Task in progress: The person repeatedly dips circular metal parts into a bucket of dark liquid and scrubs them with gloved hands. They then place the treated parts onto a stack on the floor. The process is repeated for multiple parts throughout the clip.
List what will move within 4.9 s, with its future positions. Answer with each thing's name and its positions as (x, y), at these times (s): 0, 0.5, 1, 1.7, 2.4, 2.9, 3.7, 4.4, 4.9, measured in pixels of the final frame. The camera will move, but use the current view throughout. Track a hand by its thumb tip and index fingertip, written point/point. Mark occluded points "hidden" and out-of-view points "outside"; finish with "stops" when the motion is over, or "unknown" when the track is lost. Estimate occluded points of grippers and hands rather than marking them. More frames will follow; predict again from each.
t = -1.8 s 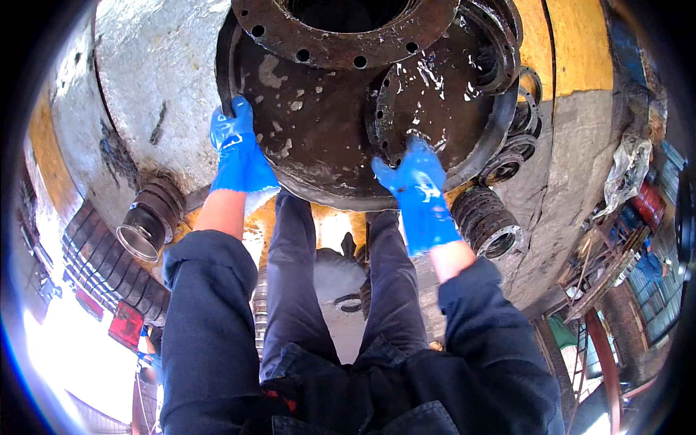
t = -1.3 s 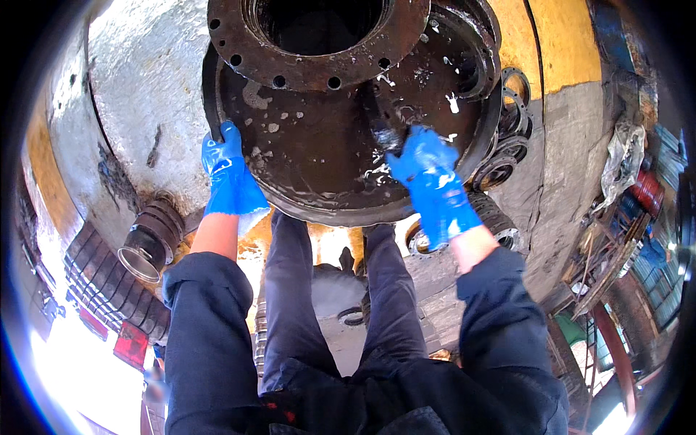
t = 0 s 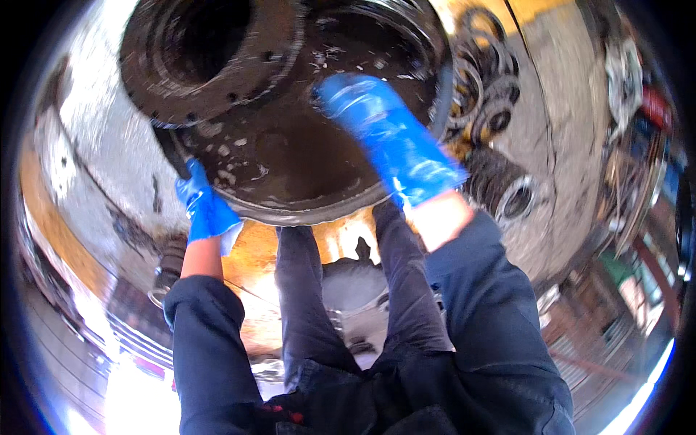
metal flange ring with bolt holes: (440, 204) (440, 204) (443, 206) (458, 219) (443, 194) (371, 113) (328, 129) (310, 134) (328, 124)
left hand: (194, 155)/(198, 164) (171, 171)/(174, 164) (137, 192)/(131, 183) (162, 191)/(155, 180) (188, 162)/(191, 173) (203, 152)/(206, 160) (204, 154)/(205, 163) (200, 152)/(205, 162) (198, 152)/(202, 161)
right hand: (321, 92)/(323, 89) (442, 207)/(442, 205) (423, 198)/(424, 197) (448, 233)/(449, 234) (462, 251)/(465, 239) (356, 122)/(370, 130) (346, 95)/(345, 101) (332, 125)/(331, 112) (373, 159)/(363, 135)

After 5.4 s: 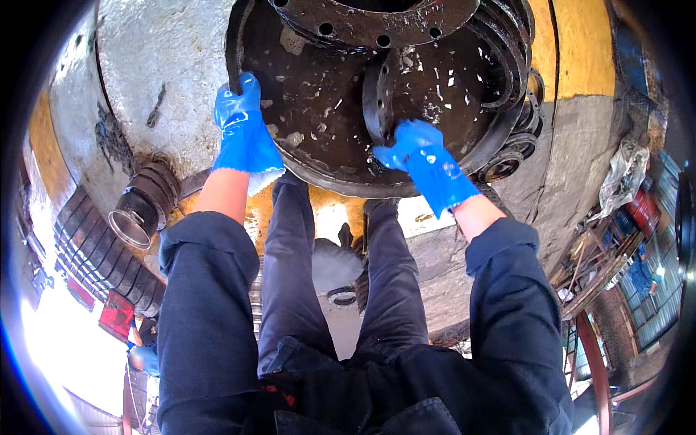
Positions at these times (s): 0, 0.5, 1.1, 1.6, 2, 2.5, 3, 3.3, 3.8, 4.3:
metal flange ring with bolt holes: (389, 104) (398, 107) (391, 108) (404, 109) (384, 102) (458, 77) stops
left hand: (248, 74)/(239, 86) (250, 74)/(242, 88) (247, 75)/(241, 87) (245, 77)/(239, 88) (242, 76)/(238, 90) (245, 78)/(238, 89) (241, 79)/(237, 94) (244, 79)/(240, 90) (240, 77)/(238, 85) (234, 78)/(229, 82)
right hand: (380, 152)/(399, 135) (409, 159)/(422, 128) (386, 158)/(399, 141) (403, 132)/(424, 121) (364, 132)/(393, 123) (463, 111)/(463, 102) (472, 92)/(493, 57) (497, 74)/(523, 59) (476, 104)/(444, 88) (369, 167)/(365, 155)

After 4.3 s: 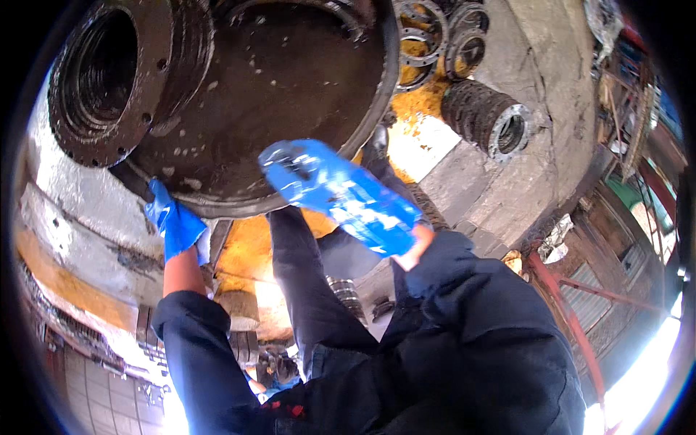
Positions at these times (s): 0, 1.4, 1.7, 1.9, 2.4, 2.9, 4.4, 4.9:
paintbrush with red-tipped handle: hidden hidden (241, 188) (241, 188) hidden hidden (293, 241) (255, 197)
left hand: (157, 178)/(163, 175) (152, 171)/(153, 162) (133, 199)/(131, 182) (165, 206)/(166, 196) (240, 145)/(240, 143) (251, 124)/(248, 124) (258, 168)/(246, 157) (255, 134)/(251, 122)
right hand: (271, 177)/(266, 167) (293, 146)/(287, 132) (320, 148)/(316, 135) (321, 135)/(319, 119) (310, 120)/(311, 106) (313, 123)/(312, 109) (295, 133)/(286, 118) (274, 148)/(267, 129)

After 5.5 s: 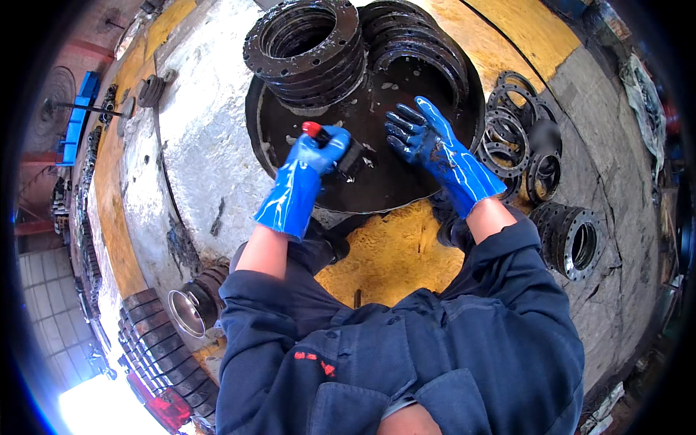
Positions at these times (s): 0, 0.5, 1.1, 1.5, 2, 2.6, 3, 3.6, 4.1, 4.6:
paintbrush with red-tipped handle: (335, 148) (327, 144) (344, 134) (327, 136) (334, 136) (338, 134) (345, 138) (344, 135) (338, 127) (329, 143)
left hand: (345, 140)/(346, 139) (347, 147)/(342, 143) (353, 118)/(364, 109) (349, 123)/(352, 113) (359, 124)/(362, 120) (348, 118)/(355, 111) (352, 121)/(357, 111) (355, 118)/(360, 107) (347, 115)/(352, 109) (348, 130)/(356, 134)
right hand: (419, 98)/(400, 105) (415, 98)/(399, 104) (404, 98)/(396, 99) (403, 85)/(395, 90) (399, 77)/(385, 85) (442, 73)/(427, 84) (439, 70)/(417, 78) (404, 77)/(384, 84) (393, 125)/(398, 102) (401, 122)/(407, 100)

